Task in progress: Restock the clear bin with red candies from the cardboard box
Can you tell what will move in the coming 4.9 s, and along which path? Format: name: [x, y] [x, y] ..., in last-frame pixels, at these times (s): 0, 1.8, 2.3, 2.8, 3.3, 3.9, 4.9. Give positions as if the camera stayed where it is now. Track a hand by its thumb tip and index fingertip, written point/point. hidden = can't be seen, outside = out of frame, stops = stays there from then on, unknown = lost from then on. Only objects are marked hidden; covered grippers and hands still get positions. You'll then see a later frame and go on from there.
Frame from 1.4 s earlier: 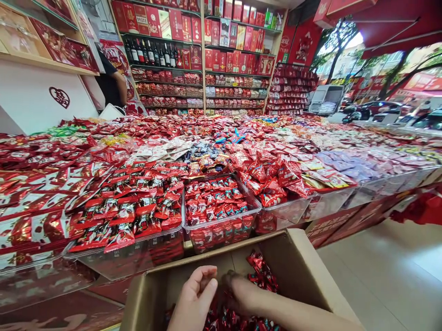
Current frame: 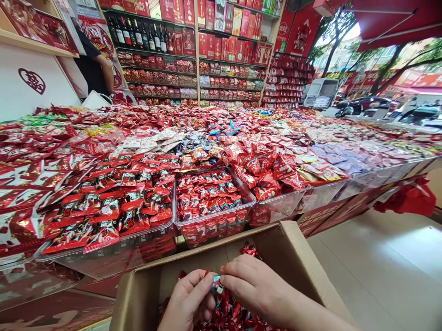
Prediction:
red wrapped candy: hidden hidden [214, 271] [213, 266] [213, 273] [202, 209] hidden
left hand: [217, 274]/[216, 288] [201, 264]/[204, 265] [209, 269]/[210, 258] [208, 268]/[209, 254] [214, 271]/[208, 254] [208, 271]/[210, 267] [218, 285]/[219, 278]
right hand: [232, 293]/[217, 285] [235, 308]/[220, 290] [218, 275]/[219, 273] [230, 272]/[221, 270] [227, 291]/[215, 274] [211, 211]/[207, 210] [199, 214]/[194, 210]

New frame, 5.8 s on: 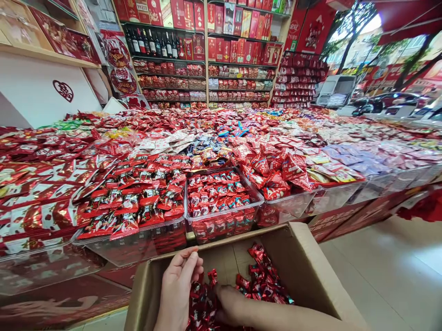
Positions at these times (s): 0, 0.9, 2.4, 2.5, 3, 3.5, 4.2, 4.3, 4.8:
left hand: [198, 253]/[197, 250] [225, 267]/[227, 258] unknown

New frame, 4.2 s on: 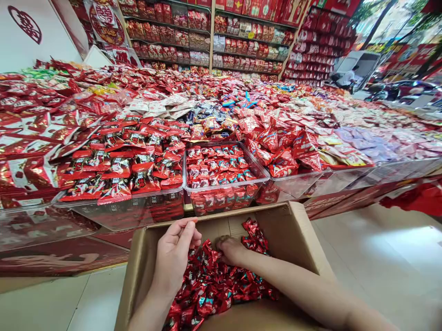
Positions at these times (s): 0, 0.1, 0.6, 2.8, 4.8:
red wrapped candy: hidden hidden [224, 238] [191, 169] hidden
left hand: [193, 224]/[196, 221] [198, 227]/[201, 223] [221, 245]/[219, 229] unknown
right hand: [221, 258]/[218, 250] [220, 258]/[215, 249] [226, 237]/[219, 241] [192, 179]/[191, 179] [196, 162]/[194, 162]

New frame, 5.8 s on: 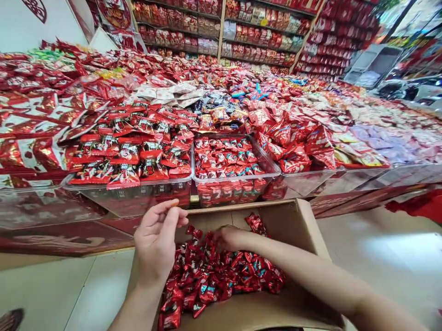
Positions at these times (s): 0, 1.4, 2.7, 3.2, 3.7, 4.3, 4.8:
left hand: [176, 210]/[176, 202] [212, 228]/[212, 229] [218, 241]/[221, 245] unknown
right hand: [217, 246]/[214, 244] [220, 244]/[220, 237] [214, 156]/[213, 157] [217, 156]/[213, 159] [233, 260]/[224, 249] [238, 263]/[230, 247] unknown

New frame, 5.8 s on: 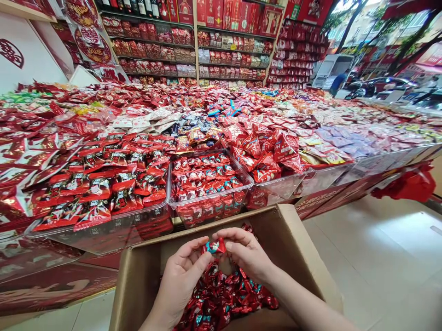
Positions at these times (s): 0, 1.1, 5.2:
red wrapped candy: [214, 246] [225, 218] hidden
right hand: [226, 246]/[221, 237] [239, 226]/[233, 223] [219, 178]/[221, 177]

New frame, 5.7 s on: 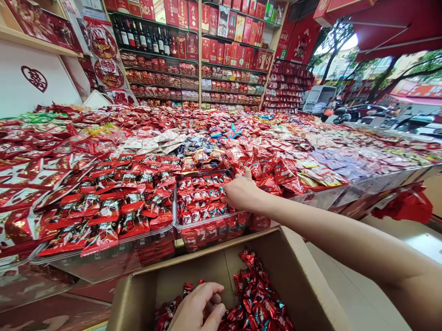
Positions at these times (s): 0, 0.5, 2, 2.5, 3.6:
red wrapped candy: hidden hidden [231, 233] [234, 184] hidden
left hand: [221, 306]/[227, 295] [190, 268]/[190, 259] [205, 274]/[211, 272] [211, 286]/[215, 282] [218, 294]/[220, 287]
right hand: [224, 199]/[230, 196] [242, 316]/[248, 321] [246, 249]/[238, 247] [240, 195]/[244, 200] [239, 196]/[236, 195]

